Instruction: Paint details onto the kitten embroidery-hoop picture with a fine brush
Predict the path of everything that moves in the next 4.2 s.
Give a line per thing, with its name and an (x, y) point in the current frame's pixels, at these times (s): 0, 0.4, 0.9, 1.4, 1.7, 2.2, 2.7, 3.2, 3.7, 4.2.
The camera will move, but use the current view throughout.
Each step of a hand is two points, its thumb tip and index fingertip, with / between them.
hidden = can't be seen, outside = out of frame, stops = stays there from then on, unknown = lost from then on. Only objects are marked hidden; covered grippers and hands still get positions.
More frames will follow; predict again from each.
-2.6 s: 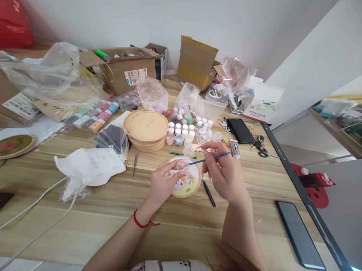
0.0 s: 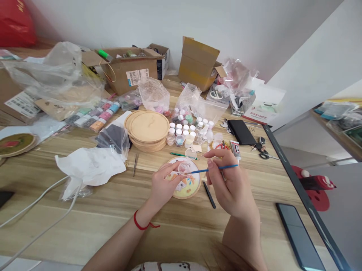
fine blue paintbrush: (212, 169) (204, 162) (203, 167) (205, 163) (205, 162) (204, 166) (205, 162) (203, 165) (206, 165) (199, 157)
small clear plastic cup with hinged lid: (184, 169) (184, 170) (184, 169) (182, 169) (182, 168) (181, 167) (181, 167) (182, 167) (183, 168) (176, 163)
left hand: (184, 174)/(183, 164) (184, 174)/(183, 163) (185, 174)/(183, 163) (183, 174)/(182, 163) (182, 173)/(182, 162) (182, 174)/(181, 161) (182, 173)/(181, 162) (183, 173)/(181, 162) (183, 173)/(182, 163) (178, 168)/(177, 158)
right hand: (210, 163)/(204, 159) (202, 159)/(198, 155) (202, 163)/(196, 159) (203, 159)/(198, 155) (204, 159)/(199, 155) (204, 162)/(199, 159) (204, 160)/(199, 157) (202, 161)/(197, 158) (204, 159)/(200, 159) (199, 156)/(194, 143)

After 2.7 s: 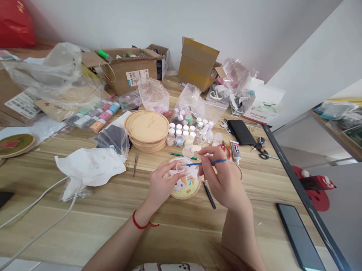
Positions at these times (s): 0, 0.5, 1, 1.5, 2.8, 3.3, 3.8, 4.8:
fine blue paintbrush: (205, 163) (203, 165) (206, 165) (199, 158) (194, 158) (193, 160) (192, 161) (191, 162)
small clear plastic cup with hinged lid: (181, 167) (182, 167) (183, 168) (176, 163) (171, 159) stops
left hand: (182, 173)/(181, 162) (183, 173)/(181, 162) (183, 173)/(182, 164) (178, 168)/(177, 158) (175, 165)/(171, 154) stops
right hand: (204, 160)/(198, 157) (202, 161)/(197, 158) (204, 160)/(200, 159) (198, 156)/(194, 143) (194, 158)/(187, 159) (194, 158)/(187, 162) (191, 160)/(186, 164) (190, 160)/(186, 167)

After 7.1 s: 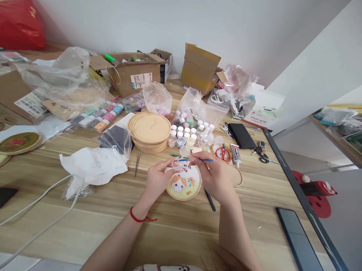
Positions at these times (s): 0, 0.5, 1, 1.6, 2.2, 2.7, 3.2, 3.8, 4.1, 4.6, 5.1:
fine blue paintbrush: (195, 160) (197, 161) (195, 162) (195, 157) (194, 159) (196, 157) (202, 155) (208, 154) (210, 154) stops
right hand: (196, 159)/(190, 164) (197, 159)/(193, 167) (193, 158)/(191, 168) (194, 155)/(190, 161) (193, 157)/(188, 163) (195, 156)/(189, 161) (201, 153)/(197, 158) (207, 150)/(202, 156) (212, 148)/(205, 153) (215, 148)/(209, 153) (211, 150)/(205, 155)

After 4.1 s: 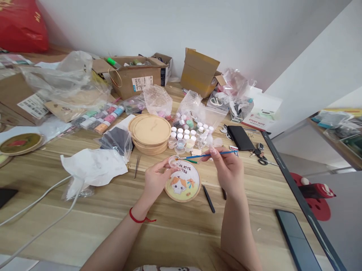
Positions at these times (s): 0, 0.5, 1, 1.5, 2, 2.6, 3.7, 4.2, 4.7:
fine blue paintbrush: (209, 155) (212, 154) (210, 155) (206, 162) (203, 164) (204, 164) (202, 162) (205, 163) (209, 164)
right hand: (211, 150)/(205, 155) (214, 150)/(208, 154) (210, 152)/(205, 157) (202, 160)/(195, 163) (199, 164)/(192, 166) (202, 165)/(195, 166) (199, 161)/(196, 162) (201, 162)/(197, 162) (206, 162)/(201, 162)

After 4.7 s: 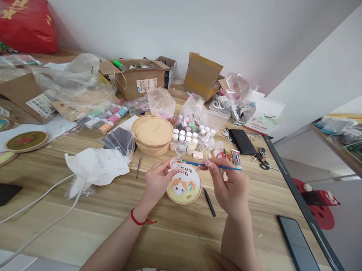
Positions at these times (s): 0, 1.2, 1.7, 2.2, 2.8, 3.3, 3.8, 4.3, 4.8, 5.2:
fine blue paintbrush: (212, 166) (255, 169) (243, 170) (243, 170) (245, 167) (245, 168) (239, 168) (226, 161) (223, 165) (220, 169)
small clear plastic cup with hinged lid: (175, 163) (212, 178) (214, 178) (214, 174) (216, 167) (217, 167) (215, 167) (211, 167) stops
left hand: (179, 169)/(175, 160) (214, 185)/(216, 174) (207, 182)/(215, 173) (205, 178)/(214, 166) (199, 171)/(197, 172) (216, 174)/(218, 165) (214, 174)/(214, 165) (210, 173)/(209, 166) stops
right hand: (208, 165)/(204, 164) (246, 180)/(239, 169) (227, 185)/(236, 180) (227, 181)/(239, 177) (227, 175)/(239, 172) (228, 175)/(240, 173) (224, 176)/(236, 174) (221, 174)/(224, 169) unknown

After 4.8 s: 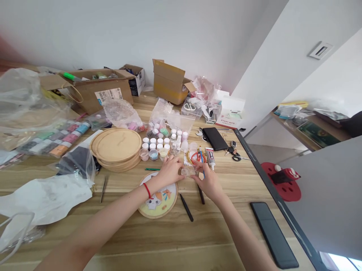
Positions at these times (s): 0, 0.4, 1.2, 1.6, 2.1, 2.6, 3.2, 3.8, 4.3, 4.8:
fine blue paintbrush: (195, 167) (192, 172) (190, 170) (190, 169) (190, 168) (191, 164) (188, 163) (191, 166) (197, 167) (192, 168)
left hand: (186, 178)/(184, 170) (184, 176)/(183, 171) (181, 182)/(185, 173) (178, 184)/(185, 175) (180, 182)/(184, 175) (178, 185)/(185, 177) (178, 182)/(182, 181) (179, 181)/(181, 179) (182, 175)/(185, 175) (155, 175)/(165, 170)

